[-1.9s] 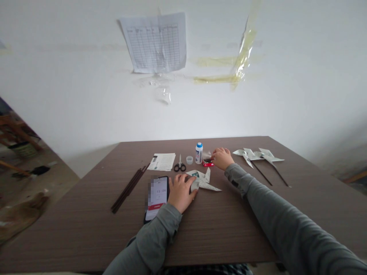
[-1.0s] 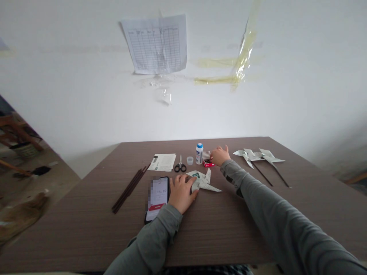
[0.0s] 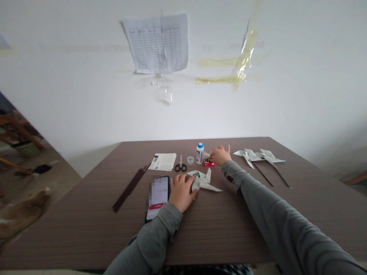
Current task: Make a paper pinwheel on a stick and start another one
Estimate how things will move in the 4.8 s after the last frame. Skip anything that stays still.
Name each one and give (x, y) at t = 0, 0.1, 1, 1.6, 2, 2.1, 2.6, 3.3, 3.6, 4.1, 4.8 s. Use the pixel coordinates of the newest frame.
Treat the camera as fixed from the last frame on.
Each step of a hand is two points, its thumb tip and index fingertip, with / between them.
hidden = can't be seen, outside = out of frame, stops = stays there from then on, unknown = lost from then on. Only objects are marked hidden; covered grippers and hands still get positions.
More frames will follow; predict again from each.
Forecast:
small metal thumbtack: hidden hidden (211, 157) (207, 176) (204, 182) stops
left hand: (194, 190)/(195, 177) (194, 190)/(196, 178) (194, 188)/(196, 178) (196, 182)/(200, 180) (198, 183)/(201, 183) (198, 183)/(201, 184) (197, 181)/(199, 183) (200, 183)/(201, 185) (198, 181)/(200, 183) stops
right hand: (211, 159)/(208, 161) (210, 160)/(208, 161) (210, 159)/(209, 161) (205, 176)/(205, 178) (202, 183)/(204, 184) (202, 184)/(204, 184) (204, 180)/(202, 180) stops

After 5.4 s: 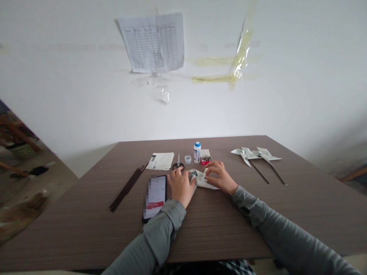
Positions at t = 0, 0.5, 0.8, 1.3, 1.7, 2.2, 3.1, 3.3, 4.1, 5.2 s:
left hand: (193, 179)/(192, 176) (193, 180)/(192, 181) (193, 179)/(193, 178) (193, 177)/(195, 174) (195, 178)/(195, 174) (196, 179)/(197, 178) (197, 179)/(198, 179) stops
right hand: (203, 177)/(205, 178) (203, 176)/(205, 178) (203, 176)/(206, 177) (202, 179)/(204, 179) (202, 179)/(205, 179) (202, 178)/(204, 179) (205, 179)/(200, 165) (205, 180)/(200, 165) (202, 181)/(202, 176) (201, 180)/(202, 177)

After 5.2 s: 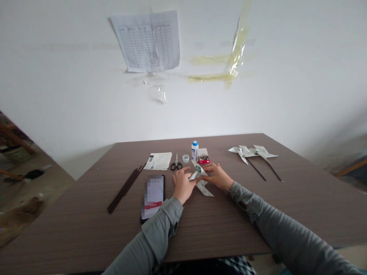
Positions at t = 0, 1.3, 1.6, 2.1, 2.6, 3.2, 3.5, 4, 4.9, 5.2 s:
left hand: (195, 179)/(196, 179) (195, 179)/(196, 179) (195, 181)/(194, 178) (195, 188)/(193, 180) (195, 187)/(192, 180) (191, 186)/(191, 177) (166, 172)/(168, 170) (136, 176)/(139, 174) stops
right hand: (198, 178)/(198, 176) (200, 178)/(199, 173) (201, 177)/(199, 171) (202, 176)/(199, 170) (211, 180)/(207, 168) (212, 183)/(207, 171) stops

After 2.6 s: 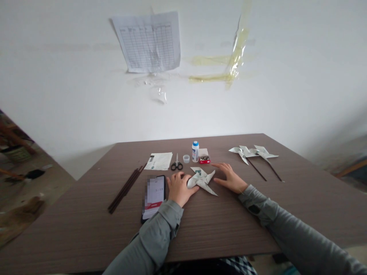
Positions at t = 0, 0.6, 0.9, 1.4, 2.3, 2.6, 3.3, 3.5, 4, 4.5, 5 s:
thin dark brown stick: hidden hidden hidden hidden hidden hidden (131, 182) (133, 181) (162, 180) (179, 186) (180, 187)
left hand: (195, 187)/(193, 180) (191, 186)/(192, 177) (166, 172)/(169, 170) (137, 176)/(139, 174) (138, 174)/(140, 176) (138, 173)/(142, 175) (138, 174)/(142, 176) (139, 173)/(142, 174) (160, 173)/(163, 175) (177, 181)/(180, 184) (179, 184)/(182, 187)

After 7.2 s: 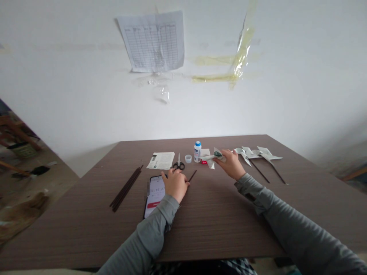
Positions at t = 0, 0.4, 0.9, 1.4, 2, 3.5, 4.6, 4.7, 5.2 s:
white paper pinwheel: (213, 158) (213, 178) (213, 175) (213, 179) (212, 177) (218, 174) (216, 171) (216, 171) (214, 177)
thin dark brown stick: (184, 186) (185, 185) (185, 179) (190, 175) (194, 177) (198, 177) (195, 177) (195, 177) (194, 182)
left hand: (186, 184)/(189, 185) (186, 184)/(189, 188) (183, 178)/(189, 180) (188, 175)/(193, 177) (190, 177)/(196, 178) (193, 179)/(199, 180) (191, 177)/(196, 178) (190, 177)/(196, 178) (189, 182)/(194, 183)
right hand: (213, 157)/(213, 159) (220, 174)/(212, 176) (221, 175)/(214, 176) (219, 173)/(213, 176) (220, 173)/(213, 175) (220, 168)/(218, 169) (216, 167)/(215, 169) (214, 167)/(216, 169) (210, 175)/(214, 175)

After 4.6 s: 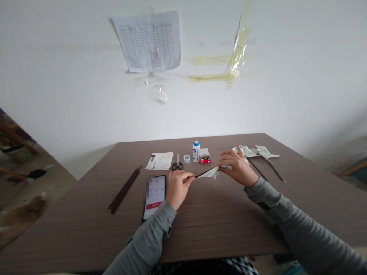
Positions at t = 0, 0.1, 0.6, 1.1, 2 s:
white paper pinwheel: (214, 171) (215, 171) (213, 177) (212, 182) (211, 181)
thin dark brown stick: (194, 177) (194, 178) (193, 182) stops
left hand: (190, 178)/(195, 178) (189, 178)/(195, 179) (188, 182)/(193, 184) (190, 186)/(193, 189) (189, 185)/(195, 186)
right hand: (214, 166)/(214, 169) (213, 167)/(214, 169) (209, 175)/(213, 175) (210, 182)/(212, 180) (211, 181)/(211, 181)

